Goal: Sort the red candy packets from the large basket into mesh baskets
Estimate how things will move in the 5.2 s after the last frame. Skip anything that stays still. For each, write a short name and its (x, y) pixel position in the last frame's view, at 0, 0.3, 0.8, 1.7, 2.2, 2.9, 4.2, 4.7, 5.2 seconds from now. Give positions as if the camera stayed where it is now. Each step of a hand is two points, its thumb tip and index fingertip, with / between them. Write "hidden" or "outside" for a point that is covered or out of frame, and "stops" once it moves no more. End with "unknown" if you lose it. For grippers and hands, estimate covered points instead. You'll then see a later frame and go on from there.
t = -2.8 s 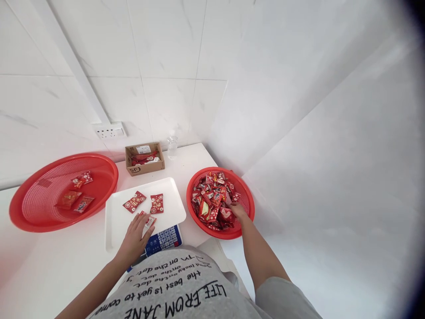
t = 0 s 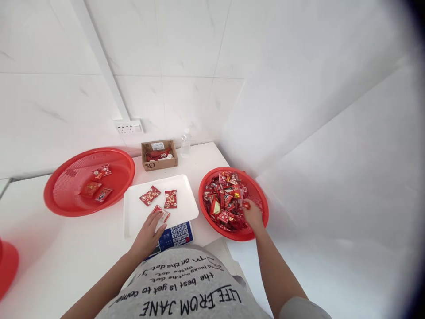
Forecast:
red mesh basket: (90, 181) (90, 181) (90, 181) (90, 181) (90, 181) (90, 181) (86, 182) (40, 228) outside
red mesh basket: (5, 268) (5, 268) (5, 268) (5, 268) (5, 268) (5, 268) (5, 268) (5, 268) outside
red patterned candy packet: (149, 195) (149, 195) (149, 195) (149, 195) (156, 194) (157, 196) (159, 192) stops
red and white candy packet: (161, 214) (161, 214) (160, 213) (159, 213) (164, 208) (156, 208) stops
small orange-red candy packet: (246, 205) (202, 214) (164, 208) (143, 216) stops
small orange-red candy packet: hidden (204, 200) (153, 207) stops
left hand: (163, 224)/(164, 214) (163, 228)/(162, 216) (155, 231)/(155, 218) (157, 220)/(155, 205) (169, 210)/(165, 194) (158, 208)/(159, 196) (100, 200)/(98, 204) unknown
right hand: (242, 206)/(241, 199) (204, 203)/(202, 193) (174, 208)/(172, 198) (176, 222)/(172, 213) (209, 212)/(208, 205) stops

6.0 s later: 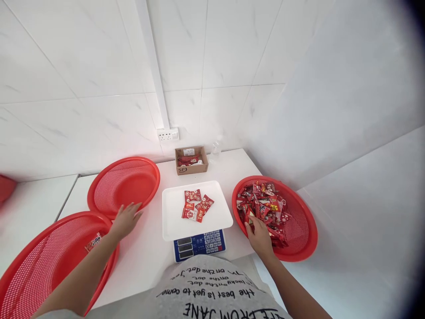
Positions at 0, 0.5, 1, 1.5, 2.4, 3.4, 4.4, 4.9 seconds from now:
red mesh basket: (124, 188) (136, 180) stops
red patterned candy packet: (193, 195) (193, 195) (193, 195) (193, 195) (193, 195) (193, 196) (139, 178) (139, 178)
red patterned candy packet: (205, 204) (205, 204) (205, 204) (205, 204) (205, 204) (205, 204) (203, 210) (195, 219)
red and white candy packet: (188, 210) (188, 210) (189, 209) (168, 191) (135, 183) stops
small orange-red candy packet: (200, 216) (200, 216) (200, 216) (200, 216) (202, 222) (215, 223) (215, 220) (207, 218)
small orange-red candy packet: hidden hidden hidden (191, 210) (188, 213) (147, 173) stops
left hand: (138, 211)/(140, 204) (156, 197)/(160, 191) (196, 220)/(198, 212) (169, 192)/(170, 190) (184, 215)/(190, 206) (194, 201)/(196, 192) (200, 210)/(202, 197) (200, 212)/(202, 211)
right hand: (247, 222)/(246, 216) (247, 223)/(246, 216) (247, 222)/(246, 217) (247, 222)/(246, 217) (202, 223)/(199, 221) (212, 220)/(209, 217) (210, 218)/(210, 212) (203, 217)/(203, 212)

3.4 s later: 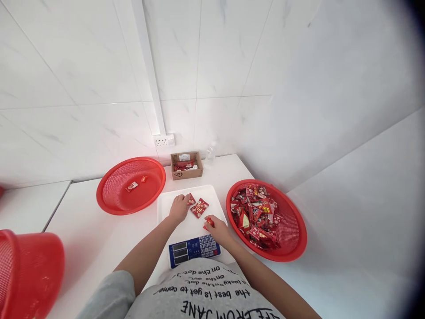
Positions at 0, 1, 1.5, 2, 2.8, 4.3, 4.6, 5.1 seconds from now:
red patterned candy packet: (189, 199) (136, 181) stops
red patterned candy packet: (199, 207) (199, 213) (191, 220) (191, 220) (193, 222) (199, 216) stops
small orange-red candy packet: (209, 222) (210, 220) (203, 217) (203, 215) (205, 217) (205, 222) stops
left hand: (189, 205)/(192, 196) (196, 213)/(198, 200) (195, 214)/(197, 214) (192, 210)/(195, 213) (197, 217)/(195, 214) (200, 218)/(200, 217) (200, 220)/(201, 220) (201, 219)/(200, 221)
right hand: (207, 223)/(204, 220) (206, 221)/(205, 216) (198, 219)/(198, 215) (200, 216)/(200, 214) (202, 216)/(201, 209) (199, 218)/(199, 219) (198, 220)/(197, 220) (198, 220)/(195, 218)

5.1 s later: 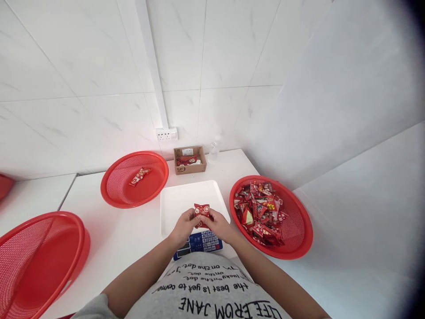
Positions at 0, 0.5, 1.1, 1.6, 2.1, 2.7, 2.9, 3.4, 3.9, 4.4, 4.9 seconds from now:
red patterned candy packet: (202, 213) (203, 212) (204, 212) (203, 213) (204, 213) (201, 215) (201, 215) (201, 217) (200, 217) (194, 218) (183, 224)
left hand: (204, 215)/(203, 217) (203, 212)/(203, 215) (206, 217)/(205, 220) (204, 218)/(203, 222) (204, 216)/(203, 223) (204, 213)/(206, 217) (205, 213)/(208, 215) (207, 214)/(204, 220) (202, 215)/(204, 219) (196, 216)/(195, 220) (182, 219)/(186, 226)
right hand: (201, 216)/(198, 214) (203, 213)/(200, 215) (204, 213)/(203, 215) (204, 214)/(202, 218) (206, 214)/(202, 217) (204, 221)/(200, 224) (204, 221)/(201, 224) (203, 223)/(203, 225) (201, 218)/(204, 224) (193, 219)/(194, 225) (183, 225)/(179, 228)

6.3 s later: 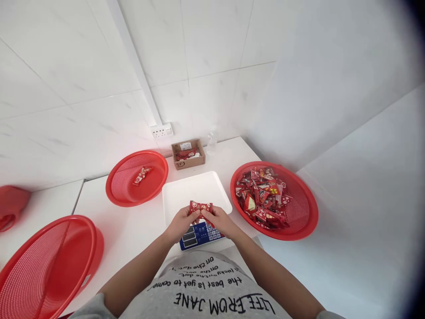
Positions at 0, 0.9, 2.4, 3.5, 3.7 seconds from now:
red patterned candy packet: (201, 210) (187, 205) (151, 180) stops
small orange-red candy packet: hidden (205, 208) (199, 206) (194, 218) (196, 220)
left hand: (201, 210)/(201, 215) (190, 204)/(188, 201) (156, 181)/(159, 181) (196, 220)/(195, 221) (198, 224)/(198, 223)
right hand: (202, 210)/(198, 218) (204, 205)/(204, 195) (197, 206)/(198, 206) (196, 220)/(195, 227) (199, 225)/(198, 228)

